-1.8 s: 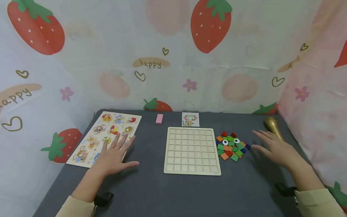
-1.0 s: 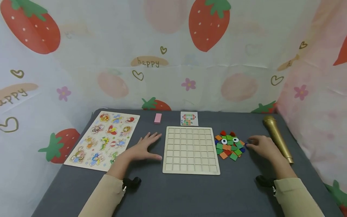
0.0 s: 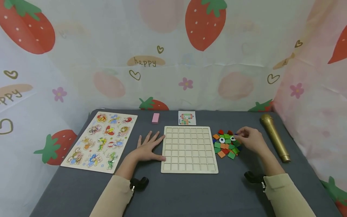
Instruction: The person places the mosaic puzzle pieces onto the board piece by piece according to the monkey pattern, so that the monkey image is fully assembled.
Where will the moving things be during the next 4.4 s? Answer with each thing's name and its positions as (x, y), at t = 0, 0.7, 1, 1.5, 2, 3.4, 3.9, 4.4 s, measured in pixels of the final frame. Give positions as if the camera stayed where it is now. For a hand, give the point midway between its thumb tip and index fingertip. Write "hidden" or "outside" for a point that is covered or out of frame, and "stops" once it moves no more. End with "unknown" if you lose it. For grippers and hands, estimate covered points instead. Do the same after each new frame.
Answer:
blue semicircle tile: (235, 135) (212, 141) (208, 142) stops
orange square tile: (216, 137) hidden hidden hidden hidden (205, 137) (200, 140) (200, 141)
right hand: (229, 133) (209, 136) (204, 137) (201, 138) (207, 132) (201, 134) (197, 136) (196, 137)

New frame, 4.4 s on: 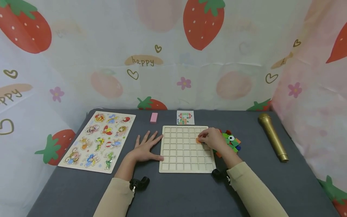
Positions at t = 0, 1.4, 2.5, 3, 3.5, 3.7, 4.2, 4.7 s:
red quarter-circle tile: (228, 132) (228, 131) (222, 128) (212, 129) (203, 133) (200, 132) (198, 134) (197, 135)
right hand: (194, 136) (222, 128) (216, 128) (208, 129) (200, 131) (197, 131) (195, 132) (194, 132)

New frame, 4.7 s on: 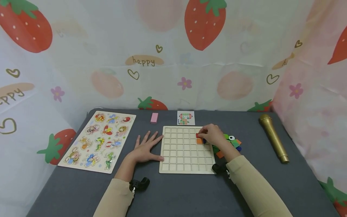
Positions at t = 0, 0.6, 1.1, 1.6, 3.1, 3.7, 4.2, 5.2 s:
red quarter-circle tile: hidden hidden (219, 132) (220, 130) (200, 146) stops
right hand: (195, 133) (209, 128) (214, 129) (213, 130) (197, 141) (196, 142) (196, 142) (219, 140)

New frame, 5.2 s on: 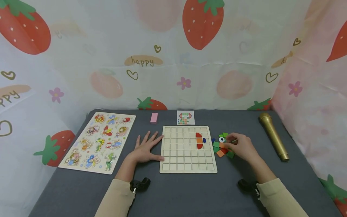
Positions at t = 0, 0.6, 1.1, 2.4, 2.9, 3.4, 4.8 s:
green square tile: (230, 154) (230, 154) (230, 154) (206, 142) (196, 144) (193, 146) (194, 147)
right hand: (219, 140) (224, 144) (224, 148) (203, 139) (193, 140) (190, 142) (213, 137)

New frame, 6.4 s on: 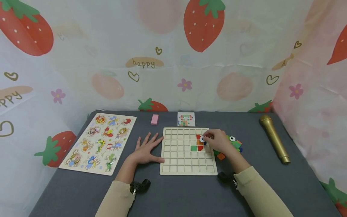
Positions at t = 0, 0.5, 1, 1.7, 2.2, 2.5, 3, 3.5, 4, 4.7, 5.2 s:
round white eye tile: (202, 139) (195, 142) stops
light green square tile: (226, 137) (226, 137) (226, 137) (226, 137) (226, 137) (226, 137) (226, 137) (225, 136) (215, 134) (201, 135) (193, 135)
right hand: (198, 136) (191, 138) (188, 139) (189, 139) (201, 133) (211, 132) (220, 134) (219, 135) (210, 132) (196, 132) (189, 132)

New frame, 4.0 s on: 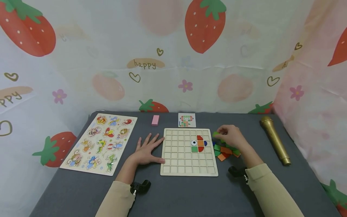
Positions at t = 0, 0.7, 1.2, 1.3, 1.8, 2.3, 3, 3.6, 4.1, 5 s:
light green square tile: (216, 135) (201, 136) (193, 136) stops
light green square tile: (223, 140) (223, 140) (223, 140) (223, 140) (223, 140) (223, 140) (223, 140) (223, 140) (223, 138) (203, 132)
right hand: (211, 133) (197, 133) (190, 133) (190, 133) (189, 134) (195, 134) (213, 135) (217, 136) (216, 137) (199, 129)

